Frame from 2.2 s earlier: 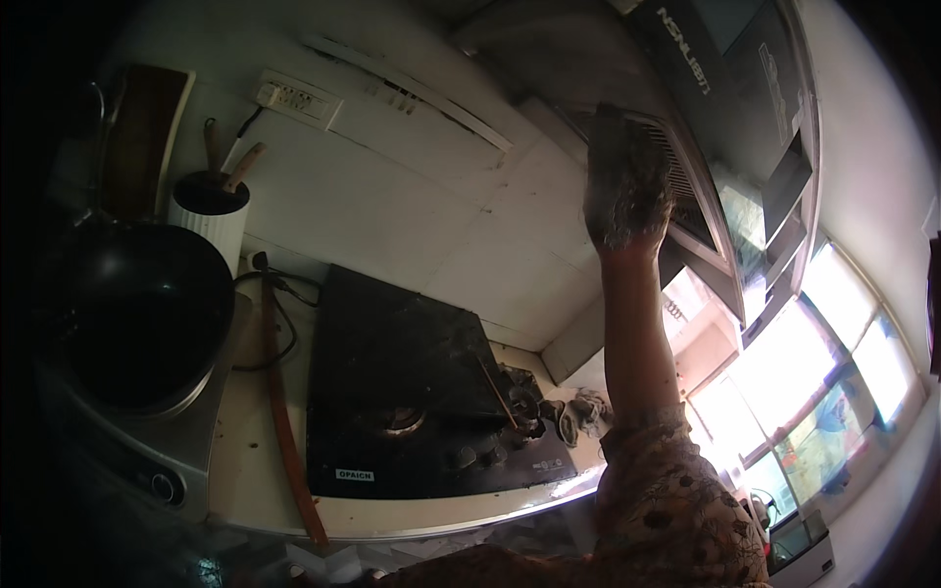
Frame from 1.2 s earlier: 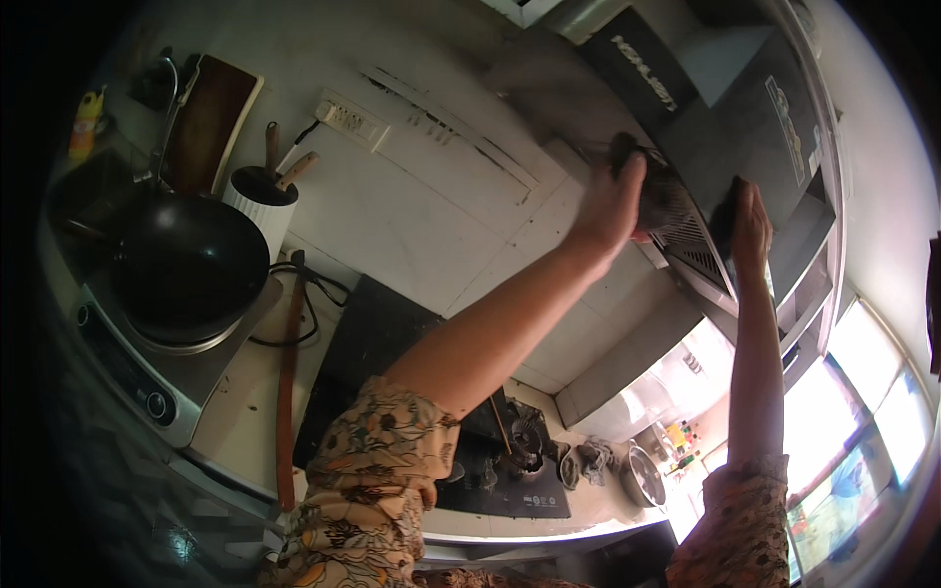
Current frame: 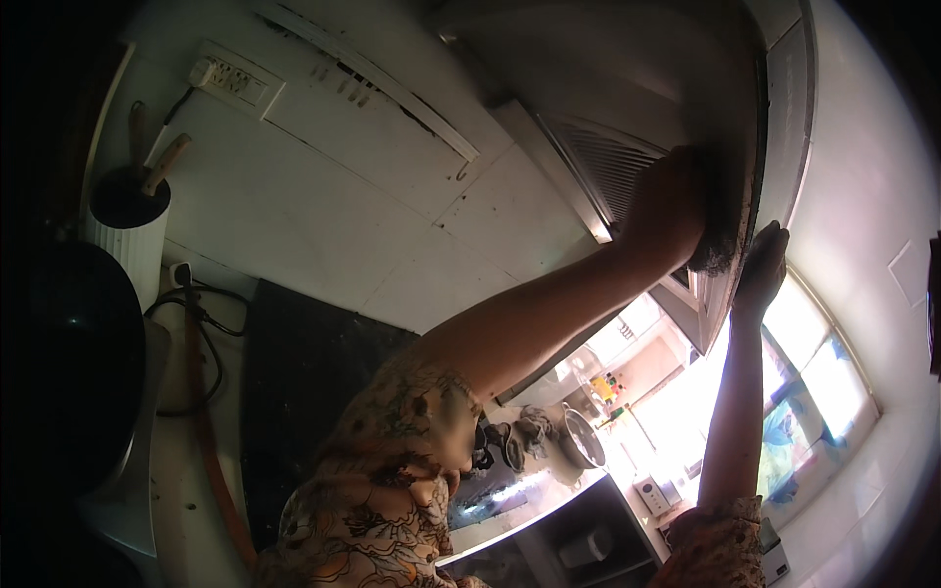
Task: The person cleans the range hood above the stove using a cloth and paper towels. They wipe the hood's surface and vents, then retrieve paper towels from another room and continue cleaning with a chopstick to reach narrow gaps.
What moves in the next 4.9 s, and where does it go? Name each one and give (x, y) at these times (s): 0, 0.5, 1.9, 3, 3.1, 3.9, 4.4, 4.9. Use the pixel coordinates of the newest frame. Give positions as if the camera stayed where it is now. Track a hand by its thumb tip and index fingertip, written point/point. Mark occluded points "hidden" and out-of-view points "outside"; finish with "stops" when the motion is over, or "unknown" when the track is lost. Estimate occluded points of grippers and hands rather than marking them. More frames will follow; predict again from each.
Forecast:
dark steel wool scrubber: (716, 223) (795, 252) (710, 70) hidden hidden hidden (665, 315) (460, 385)
left hand: (706, 172)/(701, 170) (781, 229)/(778, 205) (746, 140)/(745, 116) (684, 194)/(691, 168) (688, 189)/(692, 166) (695, 184)/(698, 143) (668, 281)/(670, 273) (466, 343)/(453, 347)
right hand: (773, 234)/(757, 229) (769, 234)/(750, 227) (790, 240)/(773, 240) (787, 234)/(761, 233) (785, 237)/(759, 237) (789, 235)/(764, 233) (787, 241)/(765, 238) (731, 347)/(738, 327)

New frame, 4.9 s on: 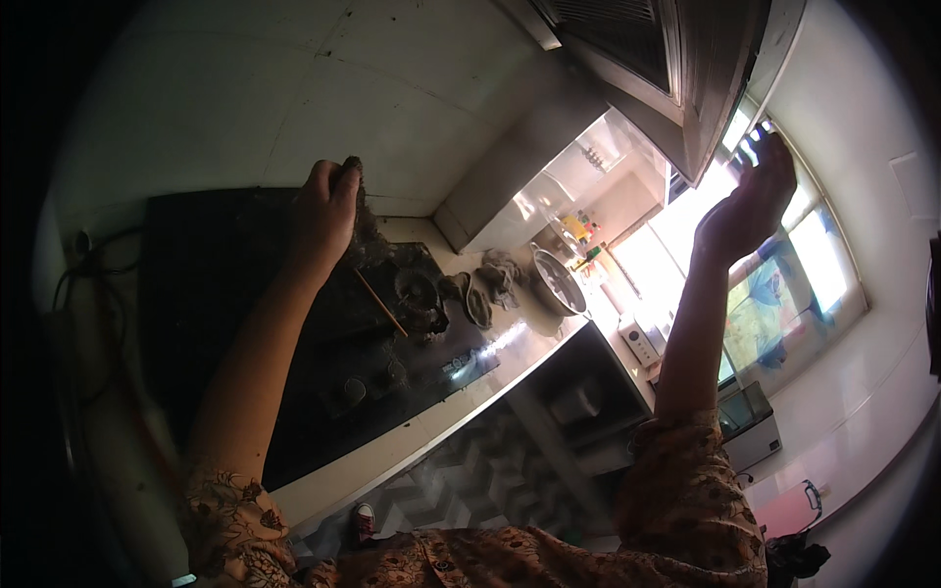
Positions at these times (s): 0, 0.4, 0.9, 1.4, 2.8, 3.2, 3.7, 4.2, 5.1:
dark steel wool scrubber: (362, 229) (536, 232) (700, 154) (687, 158) (644, 100) (587, 93) (504, 265) (537, 319) (537, 319)
olive-gray cleaning cloth with light trim: (475, 303) (475, 303) (475, 303) (475, 303) (475, 303) (475, 303) (475, 303) (475, 303) (659, 111)
left hand: (357, 169)/(347, 181) (510, 210)/(503, 203) (446, 279)/(438, 270) (402, 321)/(392, 317) (408, 392)/(406, 386) (408, 406)/(408, 398) (409, 397)/(410, 387) (406, 393)/(410, 384) (361, 427)/(359, 419)
right hand: (759, 154)/(767, 129) (523, 237)/(522, 192) (682, 149)/(688, 138) (681, 150)/(677, 138) (627, 109)/(628, 100) (569, 93)/(581, 87) (492, 259)/(488, 243) (477, 308)/(481, 282) (657, 101)/(682, 116)

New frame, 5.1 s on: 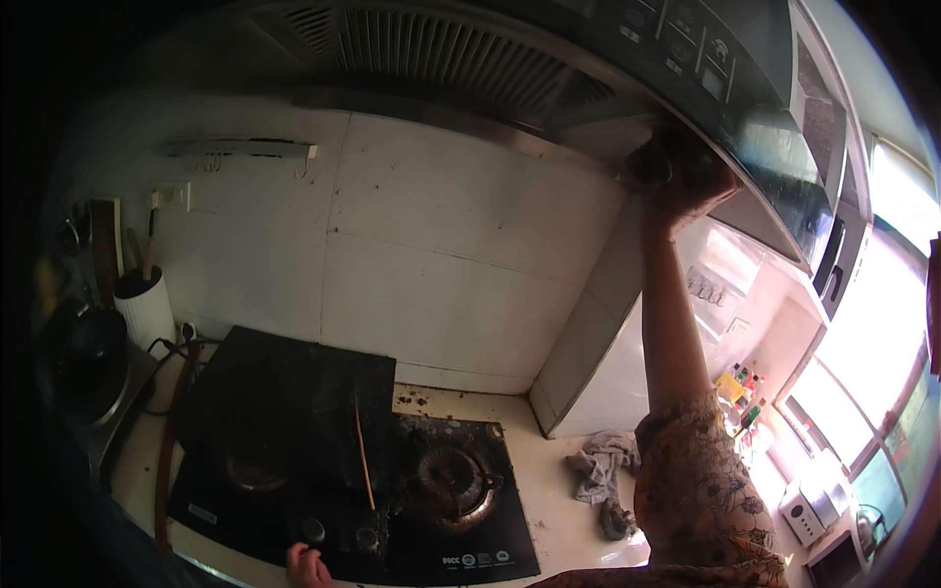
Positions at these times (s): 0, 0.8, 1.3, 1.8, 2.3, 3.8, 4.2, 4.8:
olive-gray cleaning cloth with light trim: (651, 163) (601, 143) (583, 129) (502, 122) (446, 79) (207, 91) (271, 112) (242, 104)
left hand: (318, 561)/(318, 554) (297, 556)/(297, 550) (295, 556)/(297, 550) (273, 556)/(272, 550) (277, 560)/(276, 553) (193, 521)/(192, 515) (201, 521)/(202, 516) (199, 525)/(199, 519)
right hand: (668, 156)/(712, 156) (590, 131)/(604, 113) (606, 130)/(626, 112) (537, 115)/(556, 118) (471, 78)/(481, 61) (238, 87)/(235, 64) (288, 100)/(298, 88) (258, 93)/(265, 82)

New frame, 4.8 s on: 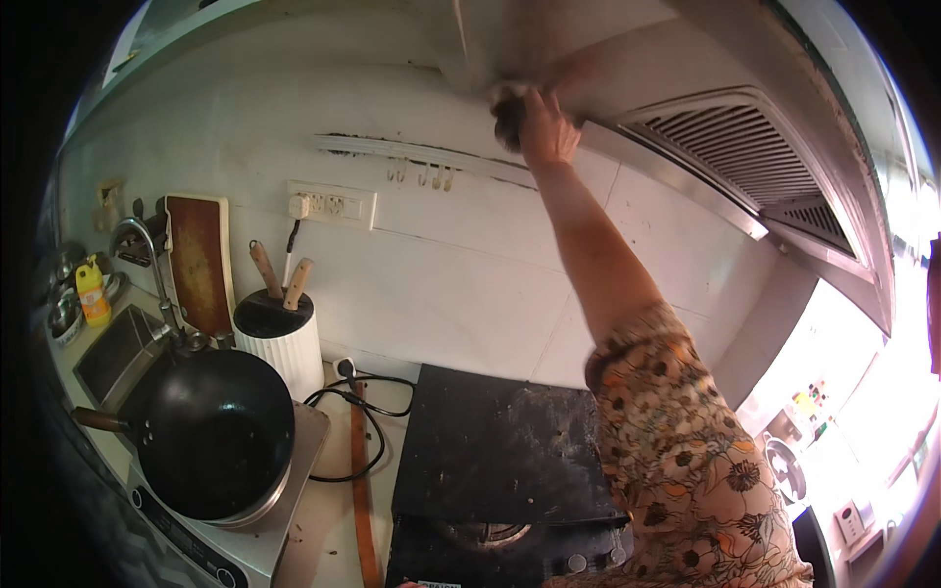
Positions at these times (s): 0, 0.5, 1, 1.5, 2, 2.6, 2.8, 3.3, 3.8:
olive-gray cleaning cloth with light trim: (513, 118) (581, 121) (486, 106) (509, 102) (456, 91) (469, 449) (495, 586) outside (657, 543)
left hand: outside outside/(432, 586) outside/(431, 586) outside/(435, 583) outside/(432, 584) (438, 585)/(430, 573) outside/(437, 568) outside (435, 579)/(430, 572)
right hand: (527, 110)/(534, 98) (599, 114)/(615, 119) (511, 102)/(537, 101) (540, 97)/(535, 102) (464, 75)/(456, 66) (484, 430)/(453, 401) (469, 580)/(452, 565) (598, 577)/(588, 573) (659, 530)/(661, 522)

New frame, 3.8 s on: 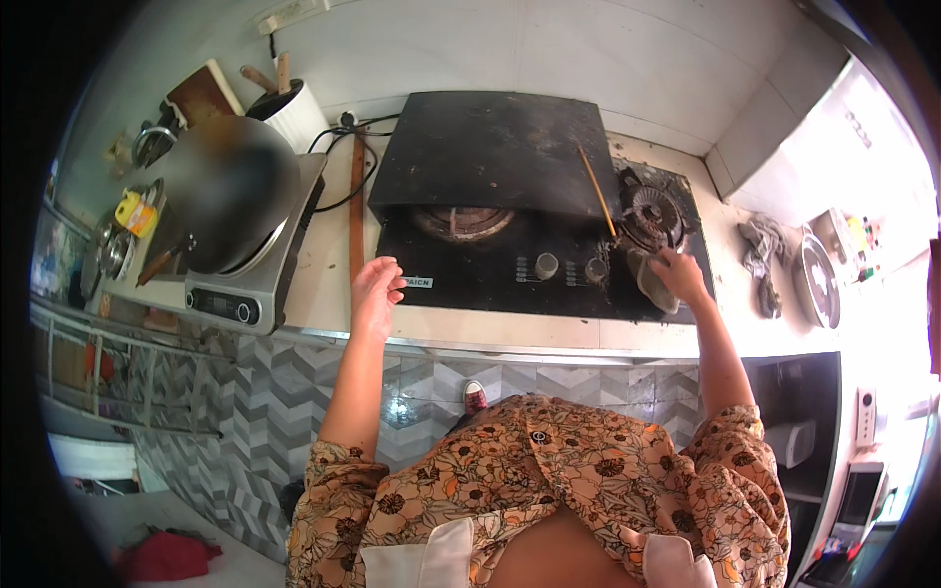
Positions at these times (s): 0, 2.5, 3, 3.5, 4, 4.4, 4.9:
left hand: (397, 267)/(395, 263) (179, 562)/(180, 561) (151, 542)/(154, 543) (153, 537)/(154, 538) (155, 507)/(158, 508) (174, 509)/(177, 510) (157, 494)/(159, 494)

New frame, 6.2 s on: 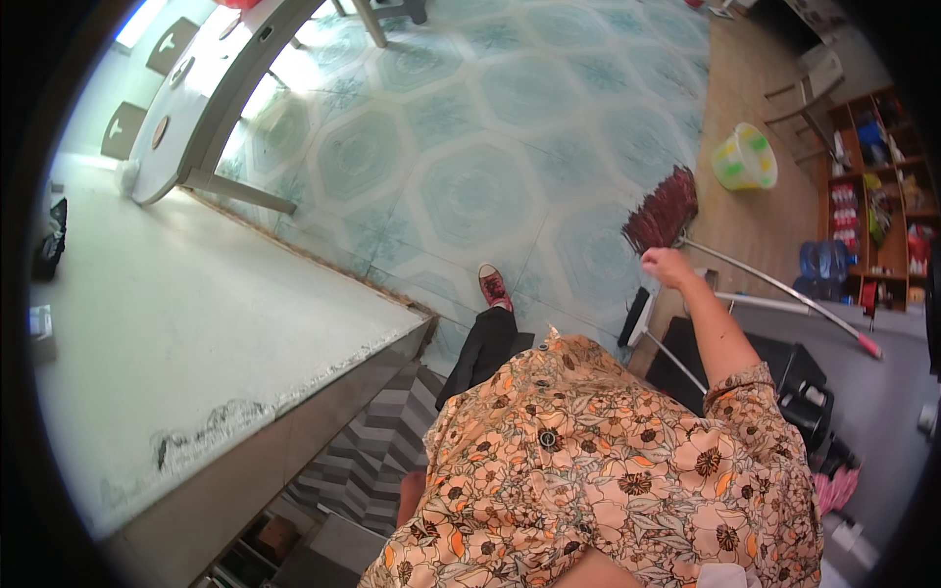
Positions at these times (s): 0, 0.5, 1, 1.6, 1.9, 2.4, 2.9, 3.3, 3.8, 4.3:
white paper towels: hidden hidden hidden hidden hidden hidden (72, 233) hidden hidden (131, 139)
left hand: (425, 470)/(421, 473) (423, 354)/(418, 357) (393, 224)/(396, 231) (339, 139)/(344, 150) (327, 83)/(332, 91) (427, 174)/(439, 177) (397, 179)/(406, 183) (424, 144)/(433, 148) (420, 130)/(428, 136) (426, 120)/(433, 127)
right hand: (642, 271)/(643, 266) (550, 157)/(553, 166) (517, 27)/(519, 30) outside (272, 30)/(264, 36) (79, 152)/(72, 173) (102, 221)/(104, 225) unknown

